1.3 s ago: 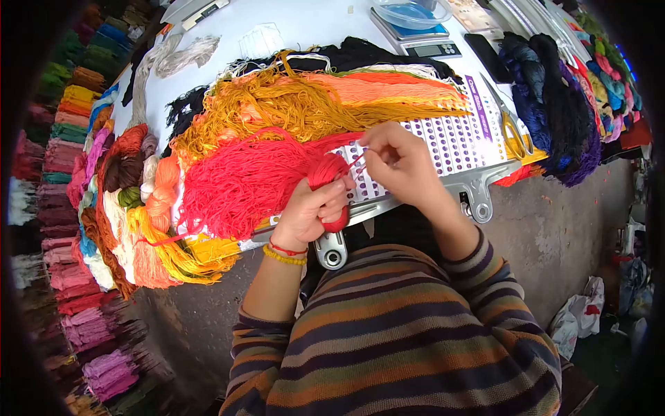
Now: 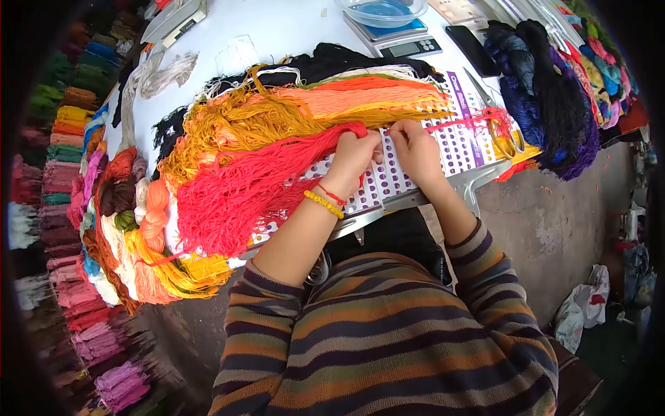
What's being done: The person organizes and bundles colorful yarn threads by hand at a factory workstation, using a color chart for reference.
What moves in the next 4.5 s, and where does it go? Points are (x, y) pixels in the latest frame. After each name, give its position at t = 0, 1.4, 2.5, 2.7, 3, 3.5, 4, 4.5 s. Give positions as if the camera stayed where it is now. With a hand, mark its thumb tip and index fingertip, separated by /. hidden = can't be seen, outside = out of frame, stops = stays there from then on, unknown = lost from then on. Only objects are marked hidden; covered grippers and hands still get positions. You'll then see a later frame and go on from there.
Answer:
red yarn bundle: (265, 182) (270, 182) (214, 197) (256, 199) (249, 207) stops
red yarn strand: (457, 122) (451, 129) (336, 144) hidden hidden hidden hidden hidden
left hand: (378, 137)/(381, 145) (352, 135)/(362, 134) (247, 157)/(265, 148) (319, 173)/(348, 160) (305, 181)/(336, 173) (328, 204)/(319, 172) (320, 200)/(311, 169) (322, 201)/(314, 171)
right hand: (395, 132)/(397, 130) (397, 136)/(398, 131) (364, 157)/(368, 148) (340, 194)/(338, 192) (342, 198)/(338, 199) (337, 206)/(336, 209) (339, 201)/(338, 201) (333, 207)/(332, 206)

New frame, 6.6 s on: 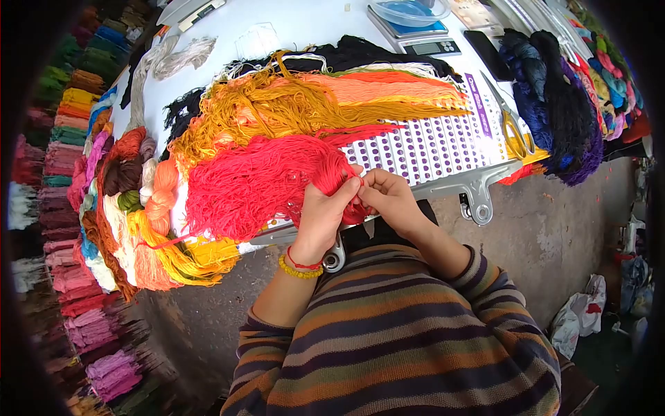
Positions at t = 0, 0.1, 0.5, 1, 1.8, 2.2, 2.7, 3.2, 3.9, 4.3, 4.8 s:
left hand: (356, 179)/(358, 169) (356, 179)/(359, 168) (354, 179)/(357, 169) (341, 174)/(348, 163) (345, 176)/(347, 164) (342, 173)/(346, 163) (343, 175)/(345, 162) (346, 179)/(346, 165) (344, 179)/(348, 167) stops

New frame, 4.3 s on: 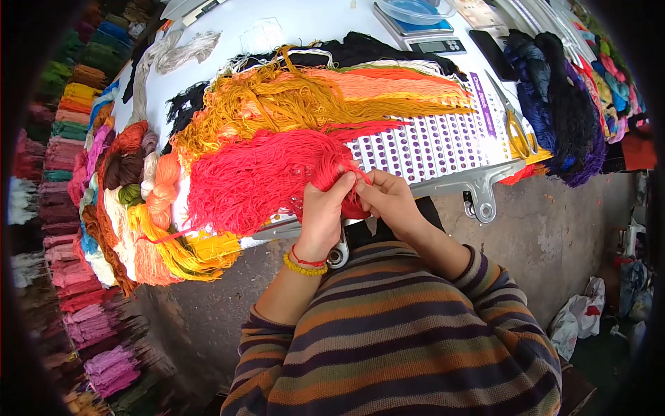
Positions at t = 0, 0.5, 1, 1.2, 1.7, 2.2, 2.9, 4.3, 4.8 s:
red yarn bundle: (274, 176) (275, 175) (276, 174) (275, 175) (274, 175) (272, 177) (272, 179) (268, 177) (261, 177)
left hand: (350, 173)/(354, 163) (351, 172)/(355, 165) (350, 172)/(354, 165) (350, 173)/(354, 166) (340, 166)/(353, 164) (348, 173)/(353, 170) (347, 175)/(354, 177) (309, 167)/(324, 171) (357, 179)/(363, 184)

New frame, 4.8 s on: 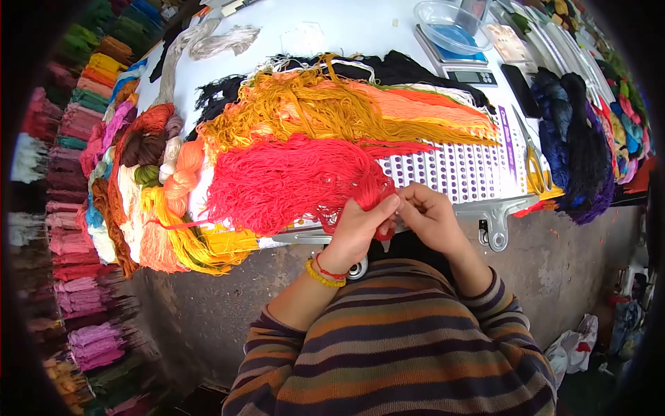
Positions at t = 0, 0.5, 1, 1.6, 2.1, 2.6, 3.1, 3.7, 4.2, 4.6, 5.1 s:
red yarn bundle: (299, 181) (291, 181) (287, 182) (284, 182) (281, 183) (282, 182) (289, 183) (290, 182) (291, 179) (235, 185) (333, 162)
red yarn strand: hidden hidden hidden hidden hidden hidden hidden hidden (434, 163) (561, 141) (517, 136)
left hand: (394, 197)/(397, 203) (382, 194)/(387, 191) (379, 196)/(384, 194) (374, 198)/(379, 195) (366, 196)/(373, 199) (361, 191)/(373, 192) (370, 196)/(375, 196) (370, 196)/(378, 192) (275, 159)/(276, 168) (144, 161)/(147, 165) (445, 140)/(444, 157)
right hand: (400, 203)/(396, 205) (390, 206)/(388, 205) (386, 206)/(383, 208) (382, 209)/(377, 209) (377, 209)/(374, 211) (380, 206)/(374, 206) (383, 202)/(378, 204) (386, 199)/(381, 202) (470, 153)/(471, 155) (612, 149)/(610, 148) (463, 151)/(461, 148)

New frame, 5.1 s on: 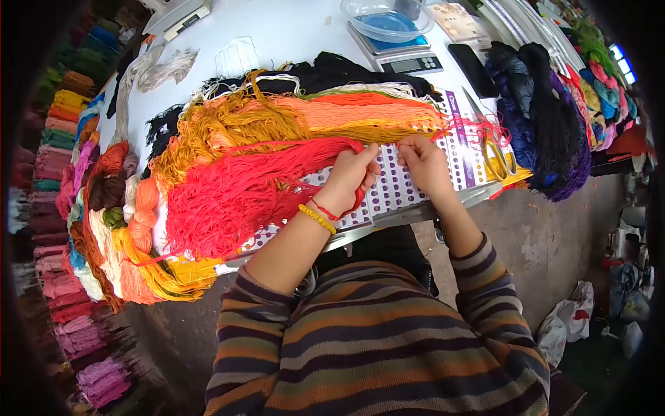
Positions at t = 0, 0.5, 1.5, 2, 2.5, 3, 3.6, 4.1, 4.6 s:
red yarn bundle: (260, 189) (265, 183) (278, 186) (248, 187) (220, 196) (246, 210) (245, 213) (248, 212) (188, 210)
red yarn strand: (462, 125) (462, 126) (458, 140) (435, 143) hidden hidden hidden hidden hidden
red yarn strand: hidden hidden hidden hidden hidden hidden hidden (348, 187) (528, 132)
left hand: (376, 144)/(377, 163) (386, 153)/(388, 151) (365, 145)/(381, 147) (284, 143)/(279, 149) (288, 165)/(313, 161) (314, 175)/(353, 180) (325, 196)/(340, 185) (316, 196)/(332, 198) (120, 187)/(125, 185)
right hand: (403, 149)/(401, 146) (400, 149)/(401, 149) (400, 152)/(402, 148) (388, 163)/(394, 142) (349, 188)/(351, 177) (350, 202)/(346, 196) (341, 214)/(337, 212) (361, 185)/(365, 184) (583, 133)/(581, 133)

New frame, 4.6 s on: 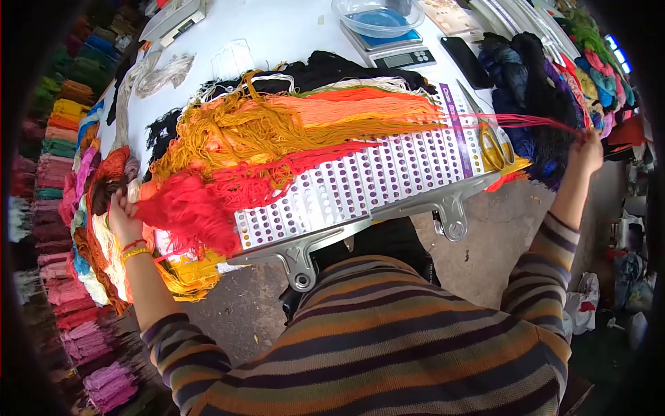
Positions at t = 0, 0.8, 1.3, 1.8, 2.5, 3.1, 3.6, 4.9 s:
red yarn bundle: (189, 210) (275, 172) (278, 173) (282, 175) (262, 183) (209, 181) (261, 198) (249, 206)
red yarn strand: (525, 121) (463, 119) (462, 124) (453, 129) (348, 141) (305, 137) hidden hidden
left hand: (122, 189)/(126, 188) (396, 143)/(397, 142) (392, 141)/(389, 143) (377, 134)/(389, 134) (227, 118)/(230, 134) (155, 132)/(158, 150) (341, 170)/(363, 164) (333, 190)/(344, 178)
right hand: (579, 120)/(577, 120) (407, 141)/(408, 139) (407, 142)/(408, 139) (408, 143)/(409, 139) (396, 153)/(399, 129) (397, 152)/(399, 133) (342, 192)/(339, 189) (347, 202)/(345, 202)

